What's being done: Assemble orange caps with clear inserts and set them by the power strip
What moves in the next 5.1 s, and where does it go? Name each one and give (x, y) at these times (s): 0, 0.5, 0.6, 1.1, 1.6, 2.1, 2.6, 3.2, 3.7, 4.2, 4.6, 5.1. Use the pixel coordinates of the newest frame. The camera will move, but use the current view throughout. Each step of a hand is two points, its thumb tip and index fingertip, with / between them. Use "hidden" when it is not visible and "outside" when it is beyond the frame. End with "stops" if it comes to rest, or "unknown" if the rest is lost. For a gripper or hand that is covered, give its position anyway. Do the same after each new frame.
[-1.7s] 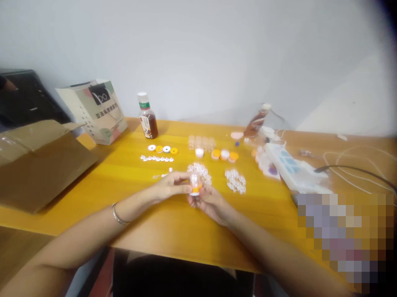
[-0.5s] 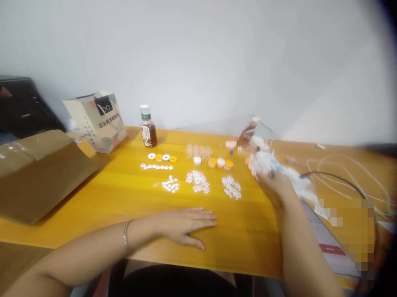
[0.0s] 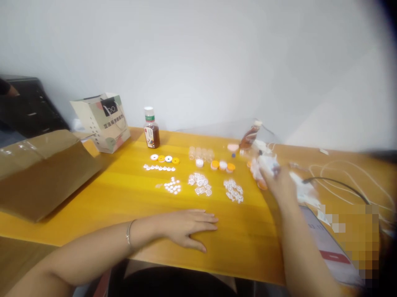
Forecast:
small white disc: (145, 166) (145, 166) (145, 166) (145, 165) (144, 164) (191, 208) (191, 207) (191, 207) hidden hidden hidden hidden
white round base with center hole: (154, 157) (154, 157) (154, 157) (154, 157) (154, 157) (154, 157) (154, 157) (154, 157) (191, 199) (192, 203) stops
left hand: (204, 257)/(222, 229) (195, 249)/(213, 230) (195, 247)/(211, 231) (150, 162)/(155, 157) (145, 162)/(147, 163) (192, 210)/(191, 209) (188, 198)/(190, 193) (157, 158)/(156, 156) (192, 205)/(194, 195) (194, 211)/(195, 201) (194, 210)/(196, 202) (183, 193)/(186, 188)

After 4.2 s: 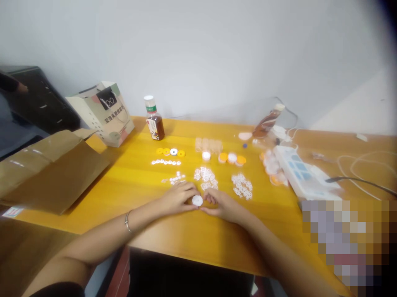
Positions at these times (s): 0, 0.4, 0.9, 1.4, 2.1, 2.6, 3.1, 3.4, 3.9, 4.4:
left hand: (199, 208)/(200, 198) (199, 208)/(202, 199) (188, 191)/(191, 185) (166, 178)/(167, 179) (195, 192)/(194, 192) (198, 194)/(199, 194) (196, 199)/(201, 197) (193, 197)/(197, 195) (196, 199)/(199, 199) (196, 199)/(198, 198)
right hand: (203, 209)/(205, 203) (202, 207)/(203, 201) (201, 207)/(202, 200) (201, 205)/(202, 201) (199, 197)/(199, 197) (199, 196)/(201, 199) (199, 197)/(200, 200) (201, 199)/(202, 196) (199, 204)/(197, 196) (199, 204)/(196, 198)

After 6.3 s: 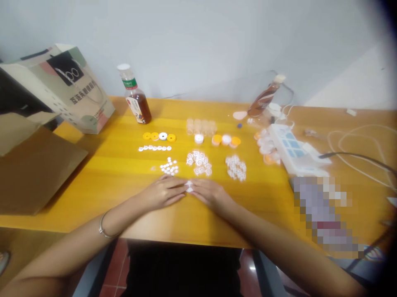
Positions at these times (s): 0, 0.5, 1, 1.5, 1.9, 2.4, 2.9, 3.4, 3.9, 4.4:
tiny white gear: hidden hidden hidden (174, 173) (184, 181) (187, 183) (187, 184) hidden hidden hidden
left hand: (182, 195)/(190, 188) (182, 195)/(191, 188) (174, 178)/(177, 177) (173, 180)/(176, 178) (184, 183)/(185, 183) (186, 185)/(188, 185) (184, 187)/(188, 184) (167, 171)/(171, 171) (170, 174)/(172, 174) (171, 174)/(171, 175)

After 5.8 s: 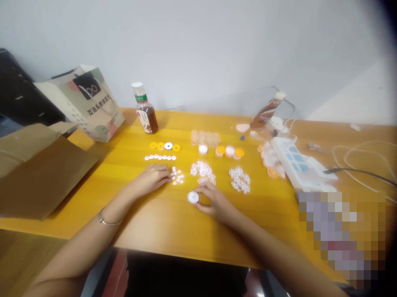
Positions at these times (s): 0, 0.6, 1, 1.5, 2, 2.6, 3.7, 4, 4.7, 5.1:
white round base with center hole: (194, 197) (193, 198) (194, 198) (194, 198) (193, 197) (194, 198) (197, 190) (197, 191) (198, 192) (204, 182)
orange cap: (221, 150) (221, 150) (221, 150) (221, 150) (221, 150) (221, 150) (221, 150) (221, 150) (222, 150) (185, 167)
tiny white gear: (171, 177) (189, 195) (191, 196) (192, 196) hidden hidden hidden hidden hidden hidden
left hand: (171, 179)/(171, 180) (187, 197)/(188, 196) (188, 201)/(190, 201) (187, 201)/(191, 201) (187, 206)/(193, 204) (193, 198)/(195, 198) (189, 201)/(197, 197) (199, 176)/(204, 173) (218, 153)/(218, 153) (181, 168)/(186, 158)
right hand: (196, 202)/(193, 195) (196, 202)/(192, 194) (196, 202)/(192, 194) (196, 202)/(192, 194) (196, 202)/(193, 194) (195, 203)/(192, 194) (198, 197)/(198, 185) (197, 197)/(197, 186) (197, 200)/(198, 187) (203, 189)/(205, 176)

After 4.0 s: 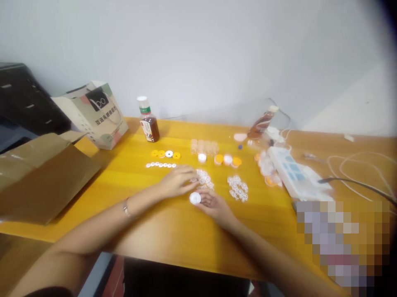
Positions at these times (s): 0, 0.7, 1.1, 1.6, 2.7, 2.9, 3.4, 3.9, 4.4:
white round base with center hole: (195, 198) (196, 199) (202, 190) (201, 185) (198, 194) (198, 195) (197, 199) (197, 201) (194, 203)
orange cap: (219, 158) (220, 159) (184, 174) (190, 182) (195, 193) (195, 195) (194, 199) stops
left hand: (198, 183)/(202, 180) (216, 161)/(216, 161) (180, 175)/(185, 166) (187, 187)/(191, 175) (194, 200)/(199, 186) (194, 200)/(200, 188) (193, 205)/(200, 192) (193, 206)/(199, 192) (195, 209)/(200, 196)
right hand: (196, 205)/(196, 193) (196, 207)/(197, 194) (201, 196)/(203, 184) (199, 191)/(202, 180) (197, 199)/(196, 188) (198, 201)/(196, 190) (197, 204)/(194, 196) (196, 205)/(194, 196) (197, 203)/(199, 194)

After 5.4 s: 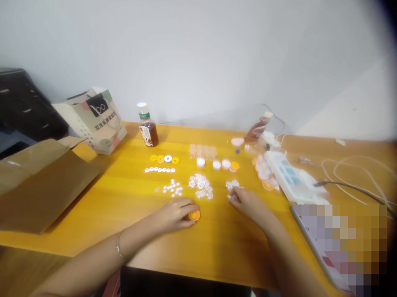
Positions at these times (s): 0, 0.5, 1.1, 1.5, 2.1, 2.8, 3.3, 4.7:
white openwork plastic insert: (230, 196) (217, 189) (201, 195) (199, 196) (201, 194) (200, 195) stops
small translucent white plastic insert: hidden hidden hidden (193, 182) (194, 189) (198, 192) (198, 194) (198, 196)
left hand: (195, 221)/(200, 211) (197, 222)/(201, 207) (188, 188)/(192, 187) (192, 186)/(193, 188) (193, 188)/(192, 190) (197, 191)/(196, 194) (198, 192)/(196, 195) (195, 199)/(199, 192)
right hand: (232, 198)/(233, 199) (218, 188)/(219, 189) (202, 193)/(205, 194) (201, 194)/(205, 194) (202, 195)/(205, 194) (202, 198)/(202, 193) (202, 200)/(198, 197) (204, 199)/(200, 200)

